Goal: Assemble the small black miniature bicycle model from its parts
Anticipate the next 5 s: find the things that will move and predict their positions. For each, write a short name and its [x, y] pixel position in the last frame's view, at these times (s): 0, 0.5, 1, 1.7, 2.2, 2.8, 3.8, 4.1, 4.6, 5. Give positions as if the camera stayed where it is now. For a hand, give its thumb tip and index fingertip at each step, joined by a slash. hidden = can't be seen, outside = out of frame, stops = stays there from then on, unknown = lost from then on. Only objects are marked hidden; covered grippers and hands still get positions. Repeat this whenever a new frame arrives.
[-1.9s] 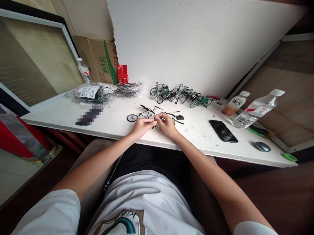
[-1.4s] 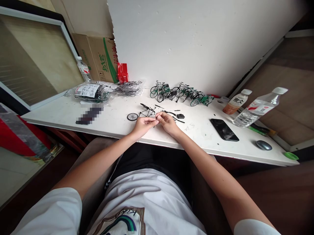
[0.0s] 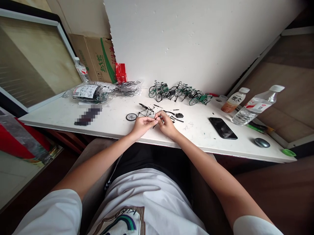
small black bicycle handlebar piece: [156, 122] [154, 122] [153, 122] [153, 122] [154, 123] [154, 124] [156, 124] [149, 116] [150, 118] [151, 119]
thin black rod part: [176, 110] [176, 110] [176, 110] hidden hidden [176, 112] [170, 106] [167, 106] [157, 113] [157, 114]
left hand: [159, 122]/[156, 121] [158, 120]/[154, 120] [157, 119]/[154, 120] [158, 120]/[154, 119] [158, 120]/[155, 121] [159, 121]/[155, 121] [161, 122]/[157, 122] [152, 113]/[149, 114] [153, 115]/[150, 116] [153, 115]/[151, 116]
right hand: [155, 117]/[156, 119] [155, 116]/[153, 117] [160, 116]/[156, 115] [175, 112]/[172, 108] [171, 112]/[172, 112] [177, 112]/[176, 116] [175, 108]/[173, 107] [167, 106]/[165, 106] [160, 112]/[160, 112] [160, 113]/[159, 112]

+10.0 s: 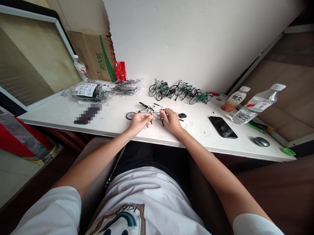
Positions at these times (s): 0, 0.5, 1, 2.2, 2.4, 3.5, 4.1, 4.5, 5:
left hand: [155, 116]/[154, 117] [153, 113]/[150, 116] [153, 113]/[153, 118] [151, 118]/[149, 120] [151, 120]/[149, 120] [153, 118]/[151, 122] [153, 118]/[152, 122] stops
right hand: [160, 112]/[160, 117] [159, 113]/[159, 114] [158, 114]/[158, 115] [157, 118]/[155, 118] [156, 118]/[154, 117] [157, 118]/[159, 120] [157, 119]/[157, 120] [157, 117]/[162, 124] [155, 119]/[163, 118]

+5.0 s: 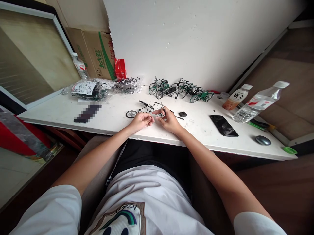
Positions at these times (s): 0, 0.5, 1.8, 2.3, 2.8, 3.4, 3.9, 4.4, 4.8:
small black bicycle handlebar piece: [151, 117] [153, 121] [144, 114] [144, 113] [145, 113] stops
left hand: [155, 117]/[153, 122] [158, 122]/[157, 126] [149, 110]/[148, 109] [150, 110]/[149, 109] [152, 112]/[151, 111] stops
right hand: [156, 117]/[164, 116] [155, 119]/[162, 117] [162, 113]/[160, 113] [153, 121]/[151, 119] [153, 123]/[152, 123] [155, 119]/[154, 119] [153, 122]/[153, 123] [154, 122]/[153, 123] [157, 120]/[155, 122]

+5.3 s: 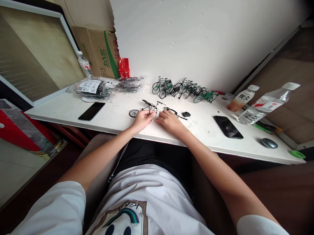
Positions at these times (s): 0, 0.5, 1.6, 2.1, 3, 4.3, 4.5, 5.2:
left hand: [158, 113]/[157, 114] [158, 114]/[157, 115] [161, 118]/[158, 115] [160, 118]/[158, 114] [151, 111]/[157, 116] [160, 117]/[158, 117] stops
right hand: [157, 121]/[157, 123] [160, 113]/[160, 114] [159, 113]/[159, 115] [160, 114]/[160, 114] [161, 114]/[160, 115] [158, 116]/[159, 116] stops

